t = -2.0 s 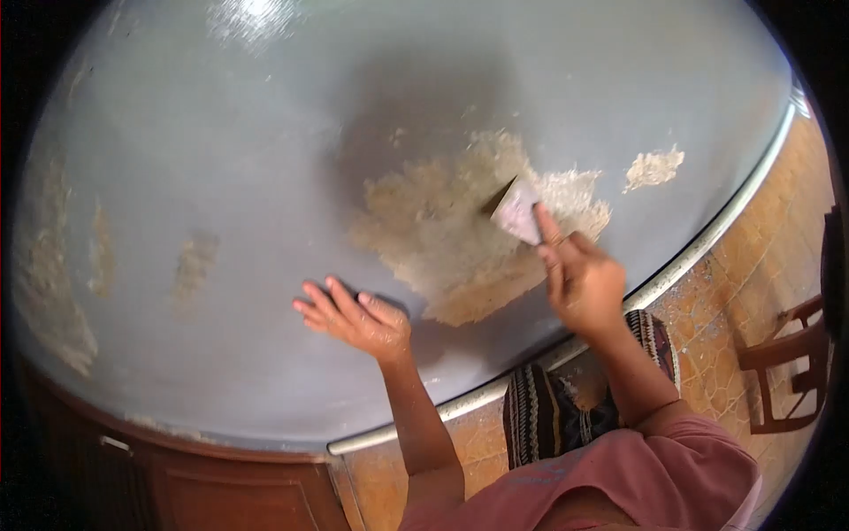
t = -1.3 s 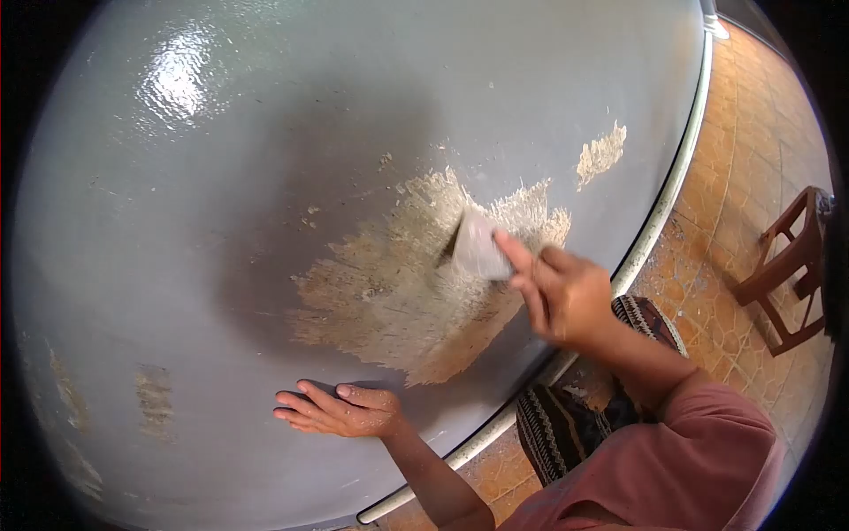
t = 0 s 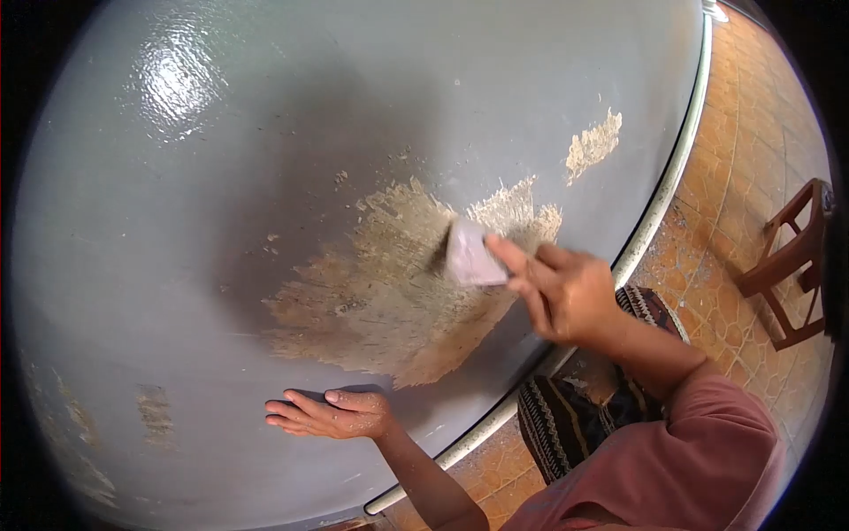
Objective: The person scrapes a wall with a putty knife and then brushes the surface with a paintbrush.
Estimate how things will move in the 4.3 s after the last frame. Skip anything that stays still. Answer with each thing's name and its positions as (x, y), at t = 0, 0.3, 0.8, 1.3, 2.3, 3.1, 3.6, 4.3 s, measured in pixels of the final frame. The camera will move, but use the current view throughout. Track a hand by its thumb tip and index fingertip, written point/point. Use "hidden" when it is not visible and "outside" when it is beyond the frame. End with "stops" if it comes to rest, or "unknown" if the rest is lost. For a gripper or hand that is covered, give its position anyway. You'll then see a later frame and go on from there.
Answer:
metal putty knife: (482, 260) (486, 260) (479, 252) (477, 256) (442, 227) (464, 262) (452, 242) (471, 265)
right hand: (518, 282)/(497, 240) (521, 274)/(496, 230) (524, 273)/(499, 230) (515, 275)/(491, 233) (493, 253)/(466, 204) (497, 291)/(478, 236) (490, 273)/(472, 220) (513, 293)/(483, 249)

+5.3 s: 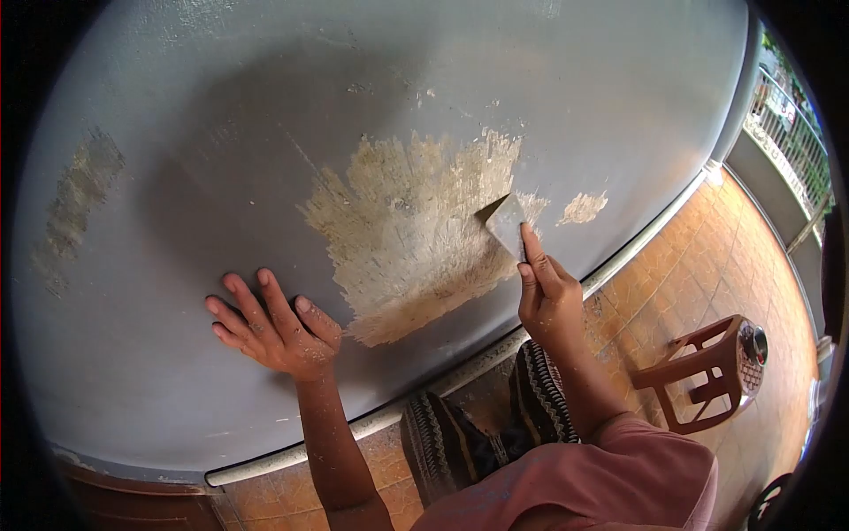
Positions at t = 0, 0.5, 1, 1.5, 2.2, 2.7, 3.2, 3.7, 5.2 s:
metal putty knife: (513, 234) (507, 231) (504, 240) (560, 167) (544, 215) (546, 190) (544, 195) (532, 228) (546, 200)
left hand: (297, 303)/(261, 269) (294, 302)/(259, 267) (296, 301)/(258, 266) (298, 301)/(260, 265) (534, 231)/(545, 230) (545, 196)/(545, 196) (548, 199)/(554, 205) (535, 233)/(542, 236) (552, 208)/(563, 213)
right hand: (524, 266)/(529, 225) (516, 265)/(523, 224) (520, 266)/(525, 226) (549, 214)/(558, 175) (550, 235)/(536, 241) (546, 217)/(526, 219) (552, 222)/(542, 235) (541, 251)/(533, 269) (550, 232)/(546, 258)

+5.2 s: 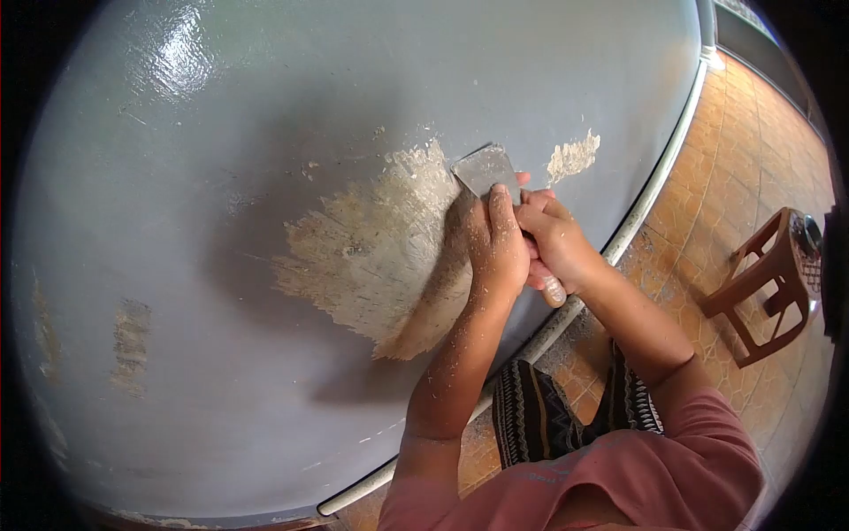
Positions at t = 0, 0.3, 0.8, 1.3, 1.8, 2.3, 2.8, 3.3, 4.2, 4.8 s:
metal putty knife: (494, 182) (490, 187) (489, 192) (481, 169) (492, 184) (494, 188) (484, 172) (492, 196) (518, 224) (509, 191)
left hand: (499, 189)/(523, 184) (497, 191)/(520, 183) (491, 197)/(512, 188) (485, 177)/(511, 166) (495, 186)/(518, 176) (496, 198)/(522, 186) (488, 179)/(512, 169) (494, 189)/(514, 178) (518, 225)/(537, 227) (515, 198)/(540, 202)
right hand: (509, 211)/(514, 239) (509, 213)/(511, 237) (506, 214)/(511, 238) (502, 200)/(502, 234) (509, 212)/(514, 245) (508, 215)/(517, 244) (504, 205)/(507, 234) (507, 217)/(511, 244) (526, 248)/(520, 265) (524, 219)/(521, 240)

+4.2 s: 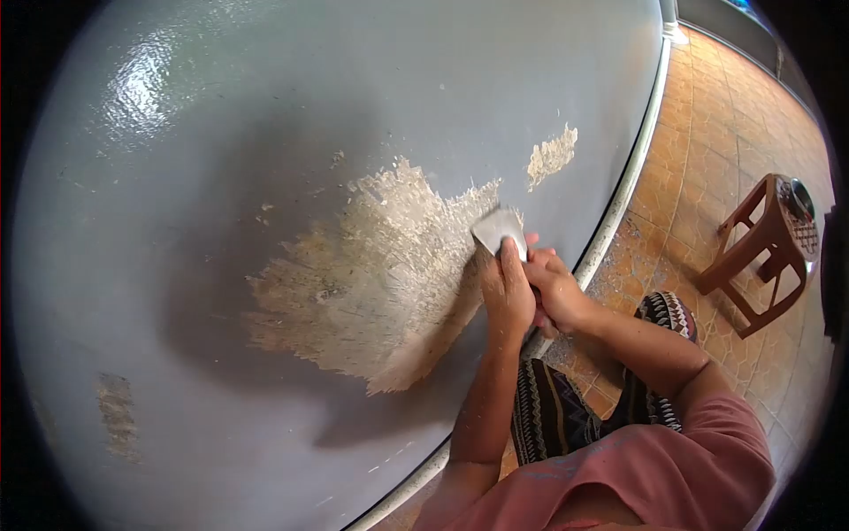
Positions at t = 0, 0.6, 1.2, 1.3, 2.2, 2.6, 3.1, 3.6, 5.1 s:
metal putty knife: (504, 236) (491, 203) (487, 213) (481, 179) (486, 227) (486, 227) (486, 193) (485, 219) (479, 195)
left hand: (504, 237)/(524, 236) (499, 210)/(525, 210) (489, 217)/(512, 214) (488, 188)/(517, 188) (486, 225)/(512, 218) (487, 228)/(511, 220) (487, 194)/(515, 187) (483, 216)/(503, 210) (480, 198)/(510, 197)
right hand: (515, 262)/(511, 281) (511, 232)/(510, 254) (503, 243)/(499, 267) (499, 222)/(495, 246) (500, 251)/(501, 271) (501, 250)/(494, 265) (504, 220)/(507, 249) (503, 241)/(503, 262) (499, 233)/(504, 262)

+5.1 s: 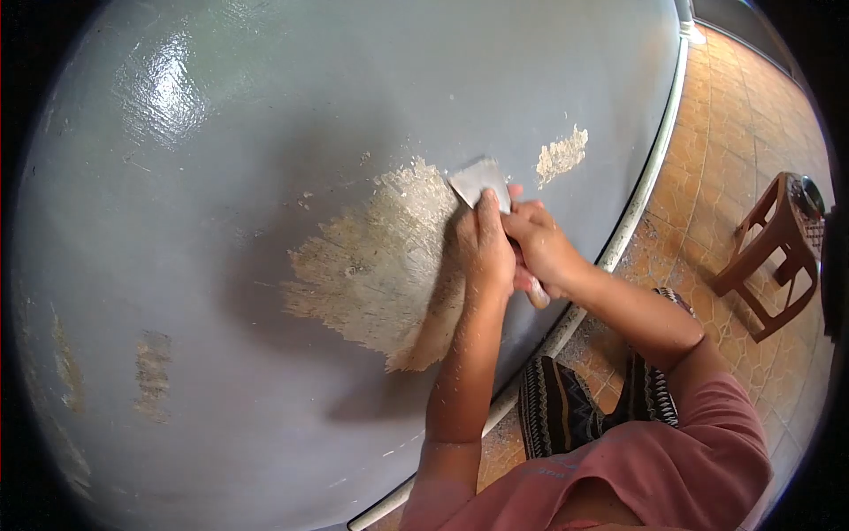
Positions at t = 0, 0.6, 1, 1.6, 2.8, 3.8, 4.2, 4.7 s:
metal putty knife: (486, 190) (489, 206) (484, 192) (485, 173) (483, 180) (485, 190) (515, 211) (518, 230)
left hand: (487, 192)/(515, 192) (487, 204)/(512, 198) (484, 195)/(512, 191) (486, 182)/(514, 181) (487, 185)/(509, 182) (478, 192)/(498, 186) (512, 207)/(539, 205) (519, 231)/(543, 230)
right hand: (502, 222)/(507, 248) (501, 226)/(511, 252) (499, 218)/(503, 246) (501, 203)/(508, 233) (501, 216)/(508, 244) (499, 216)/(504, 245) (529, 230)/(529, 252) (532, 241)/(527, 262)

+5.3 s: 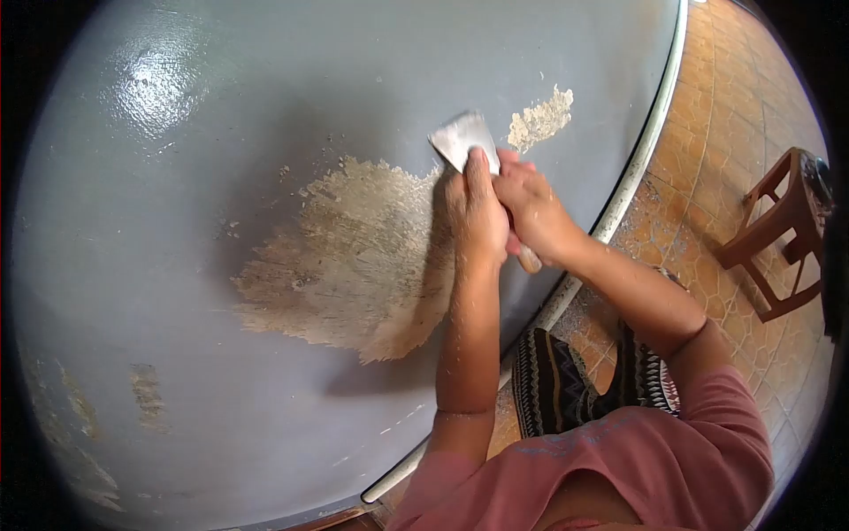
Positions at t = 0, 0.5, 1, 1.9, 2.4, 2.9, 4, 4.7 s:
metal putty knife: (472, 150) (476, 154) (468, 194) (469, 184) (464, 192) (468, 196) (457, 198) (457, 191)
left hand: (473, 153)/(508, 161) (478, 157)/(508, 164) (467, 190)/(502, 196) (468, 184)/(495, 189) (468, 197)/(501, 202) (470, 199)/(501, 199) (457, 194)/(490, 197) (457, 193)/(494, 195)
right hand: (497, 178)/(491, 207) (497, 180)/(492, 210) (485, 217)/(486, 241) (486, 209)/(480, 236) (482, 218)/(475, 241) (488, 222)/(489, 251) (470, 209)/(471, 240) (474, 215)/(479, 250)

